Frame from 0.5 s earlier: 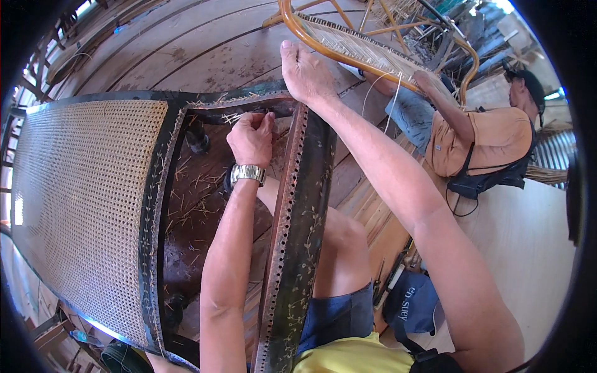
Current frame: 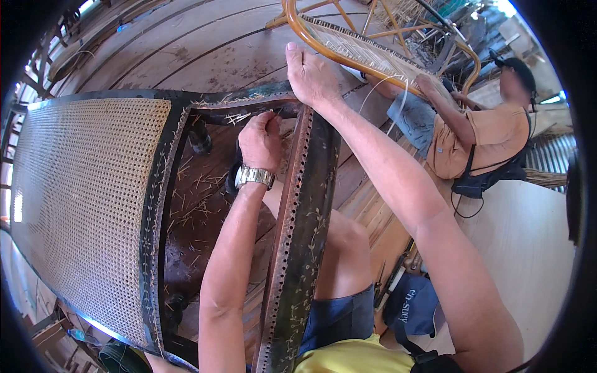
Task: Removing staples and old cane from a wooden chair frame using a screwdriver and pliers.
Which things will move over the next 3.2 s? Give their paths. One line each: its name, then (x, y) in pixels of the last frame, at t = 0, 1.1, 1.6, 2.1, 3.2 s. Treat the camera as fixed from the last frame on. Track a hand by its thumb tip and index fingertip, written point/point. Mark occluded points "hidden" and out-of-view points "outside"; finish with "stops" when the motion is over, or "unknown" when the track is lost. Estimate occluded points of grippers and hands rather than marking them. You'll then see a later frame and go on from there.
left hand: (278, 117)/(274, 115) (283, 114)/(278, 121) (290, 114)/(283, 121) (255, 188)/(253, 181) (234, 367)/(228, 363)
right hand: (294, 45)/(294, 62) (294, 47)/(292, 62) (292, 48)/(291, 66) (296, 48)/(299, 60) (374, 270)/(379, 267)

